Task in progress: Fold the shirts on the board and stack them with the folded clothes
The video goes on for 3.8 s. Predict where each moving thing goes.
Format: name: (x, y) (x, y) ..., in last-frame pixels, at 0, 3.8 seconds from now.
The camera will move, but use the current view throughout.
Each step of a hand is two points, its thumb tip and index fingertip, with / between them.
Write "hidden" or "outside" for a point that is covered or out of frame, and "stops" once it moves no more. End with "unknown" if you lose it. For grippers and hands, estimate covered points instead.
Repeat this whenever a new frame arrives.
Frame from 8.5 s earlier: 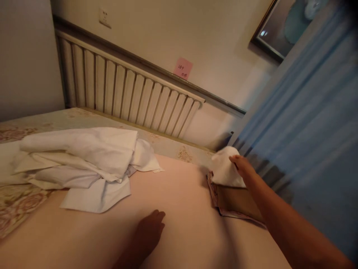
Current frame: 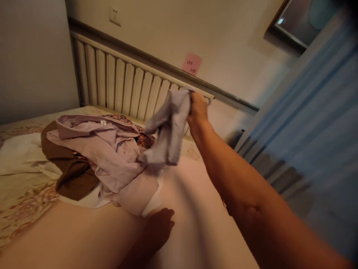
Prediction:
blue-grey striped shirt: (168, 131) (89, 171)
right hand: (191, 95)/(186, 92) (175, 84)/(176, 88)

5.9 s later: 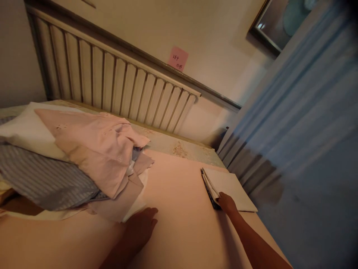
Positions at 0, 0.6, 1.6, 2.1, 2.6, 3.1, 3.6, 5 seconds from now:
white pinstriped shirt: (230, 190) (218, 212) (193, 180) (55, 171) (69, 178) (78, 186) stops
dark plaid shirt: (213, 200) (213, 200) (213, 200) (213, 200) (213, 200) (214, 206) hidden (115, 164)
left hand: (153, 220)/(157, 211) (153, 220)/(157, 212) (152, 225)/(157, 218) (152, 228)/(155, 226) (151, 228)/(156, 222) (152, 224)/(157, 217) (152, 223)/(157, 217) (154, 234)/(157, 236)
right hand: (219, 198)/(218, 197) (203, 228)/(203, 231) (212, 133)/(210, 137) (86, 128)/(98, 119) (116, 161)/(116, 150) (214, 205)/(216, 205) unknown

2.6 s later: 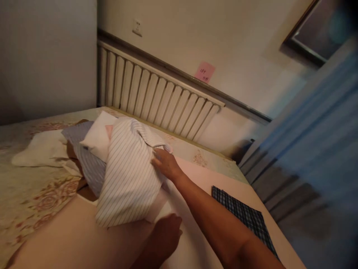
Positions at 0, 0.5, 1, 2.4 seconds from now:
white pinstriped shirt: (130, 172) (135, 179) stops
dark plaid shirt: (246, 218) (241, 225) hidden (153, 165)
left hand: (179, 231)/(182, 226) (179, 227)/(182, 222) (179, 227)/(182, 222) (182, 238)/(184, 241)
right hand: (153, 162)/(152, 152) (239, 223)/(242, 223) unknown

